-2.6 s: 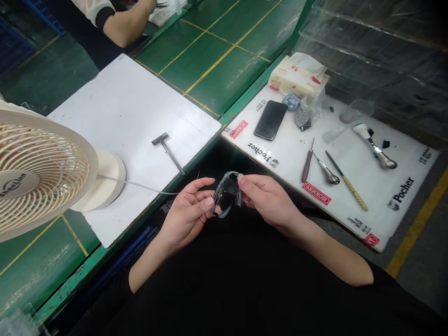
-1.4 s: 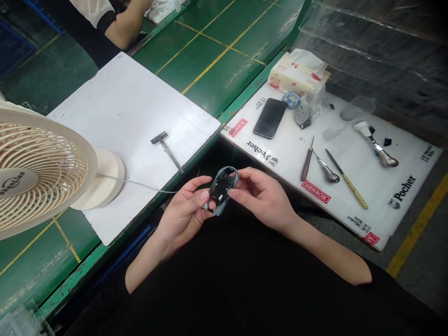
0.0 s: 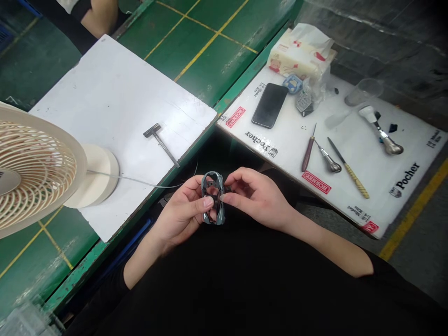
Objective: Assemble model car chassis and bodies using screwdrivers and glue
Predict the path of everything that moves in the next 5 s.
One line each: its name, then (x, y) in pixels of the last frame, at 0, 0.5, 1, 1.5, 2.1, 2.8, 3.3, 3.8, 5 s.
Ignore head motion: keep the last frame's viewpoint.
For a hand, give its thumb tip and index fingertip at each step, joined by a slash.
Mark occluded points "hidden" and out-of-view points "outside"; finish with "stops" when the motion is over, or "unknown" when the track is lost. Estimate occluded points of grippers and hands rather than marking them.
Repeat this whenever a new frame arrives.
gray-blue model car body: (214, 198) (218, 201) (214, 198) (221, 196) (220, 194) (224, 192) (224, 193) (227, 190) (220, 189)
left hand: (217, 199)/(215, 186) (223, 208)/(220, 189) (218, 200)/(215, 187) (231, 215)/(227, 192) (221, 203)/(213, 192) (217, 193)/(216, 184) (220, 193)/(216, 185) (221, 200)/(217, 185) (210, 191)/(211, 177)
right hand: (217, 201)/(226, 190) (221, 194)/(229, 197) (218, 200)/(225, 189) (227, 188)/(234, 193) (226, 197)/(233, 196) (232, 170)/(236, 180) (231, 170)/(235, 182) (234, 170)/(237, 179) (227, 191)/(226, 173)

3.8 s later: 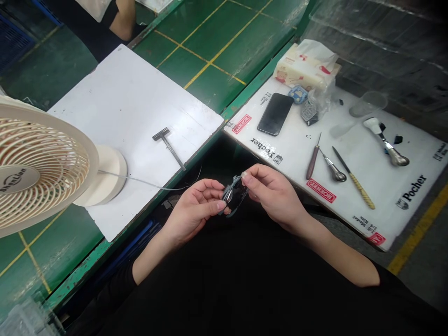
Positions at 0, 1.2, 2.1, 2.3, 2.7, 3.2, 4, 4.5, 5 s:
gray-blue model car body: (233, 195) (226, 193) (231, 194) (226, 194) (224, 192) (222, 190) (218, 185) (223, 186) (222, 188)
left hand: (228, 204)/(223, 189) (217, 195)/(218, 181) (229, 209)/(227, 188) (229, 208)/(226, 189) (225, 205)/(223, 187) (220, 202)/(217, 187) (228, 209)/(215, 200) (221, 208)/(207, 170) (213, 198)/(209, 180)
right hand: (241, 175)/(243, 184) (234, 196)/(232, 178) (242, 185)/(241, 184) (243, 187)/(243, 186) (243, 188)/(242, 187) (239, 192)/(239, 189) (237, 206)/(237, 215) (241, 205)/(242, 216) (244, 206)/(242, 206)

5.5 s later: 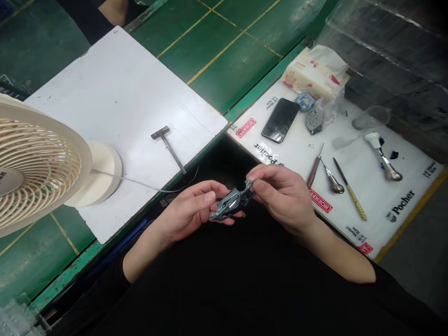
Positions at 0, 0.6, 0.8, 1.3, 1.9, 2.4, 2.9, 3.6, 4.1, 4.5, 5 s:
gray-blue model car body: (232, 202) (225, 211) (228, 215) (243, 220) (253, 213) (240, 199) (238, 196) (218, 189) (216, 186) (226, 191) (224, 198)
left hand: (219, 195)/(231, 195) (225, 226)/(230, 197) (227, 239)/(226, 201) (235, 241)/(231, 203) (247, 229)/(228, 201) (238, 218)/(221, 193) (236, 216)/(221, 190) (215, 201)/(218, 178) (218, 202)/(220, 181) (228, 205)/(228, 184) (222, 210)/(224, 192)
right hand: (249, 183)/(249, 183) (227, 203)/(224, 187) (211, 240)/(213, 190) (221, 256)/(219, 202) (230, 236)/(235, 201) (220, 229)/(220, 180) (217, 222)/(217, 185) (229, 174)/(222, 169) (228, 174)/(228, 171) (241, 186)/(239, 180) (239, 198)/(238, 195)

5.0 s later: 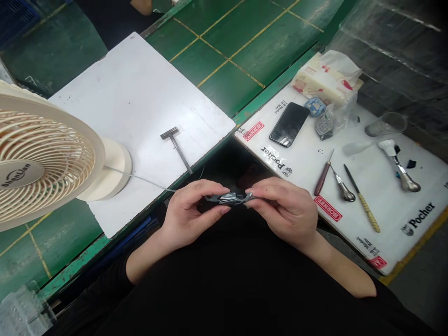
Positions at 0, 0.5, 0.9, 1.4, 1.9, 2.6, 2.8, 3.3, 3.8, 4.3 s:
left hand: (227, 210)/(230, 191) (229, 216)/(232, 189) (230, 203)/(227, 189) (230, 206)/(230, 193) (238, 211)/(236, 192) (230, 196)/(232, 188) (232, 207)/(232, 184) (230, 191)/(228, 185) (231, 191)/(230, 187) (235, 196)/(234, 188)
right hand: (245, 199)/(244, 195) (250, 202)/(251, 199) (246, 207)/(248, 204) (249, 194)/(248, 190) (245, 184)/(245, 184) (242, 184)/(243, 184) (246, 180)/(245, 182) (238, 189)/(240, 187) (240, 188)/(242, 186) (243, 186)/(244, 185)

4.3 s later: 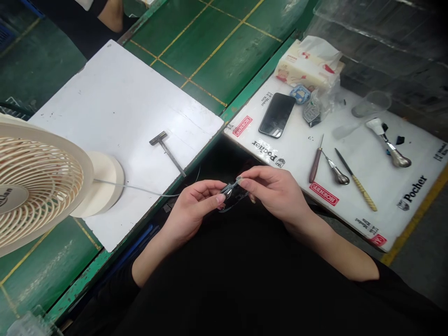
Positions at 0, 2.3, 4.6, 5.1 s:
gray-blue model car body: (230, 195) (227, 198) (226, 209) (226, 204)
small screwdriver with rounded metal handle: (337, 173) hidden (316, 233) (335, 194)
left hand: (228, 195)/(227, 187) (228, 218)/(230, 179) (226, 232)/(234, 200) (226, 224)/(224, 181)

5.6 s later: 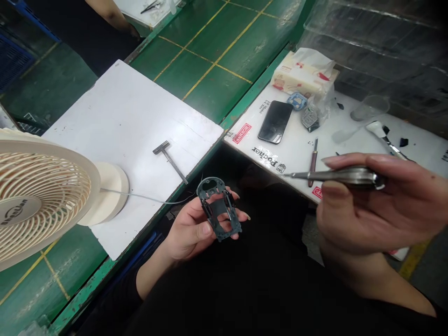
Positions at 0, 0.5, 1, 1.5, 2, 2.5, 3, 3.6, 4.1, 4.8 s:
gray-blue model car body: (219, 208) (235, 206) (248, 213) (246, 212) (245, 212) (243, 212) stops
small screwdriver with rounded metal handle: (343, 176) (333, 172) (348, 177) stops
left hand: (216, 222)/(227, 193) (229, 220)/(245, 193) (240, 231)/(252, 192) (240, 231)/(251, 190) (240, 229)/(253, 192) (237, 228)/(250, 191) (236, 227)/(250, 194) (237, 221)/(251, 188) stops
right hand: (321, 176)/(372, 150) (316, 185)/(314, 183) (270, 214)/(264, 209) (266, 212)/(264, 214) (265, 212)/(265, 209) (263, 214)/(261, 210) (267, 209)/(264, 206) (262, 211)/(256, 199) (257, 212)/(259, 203) (258, 210)/(260, 209)

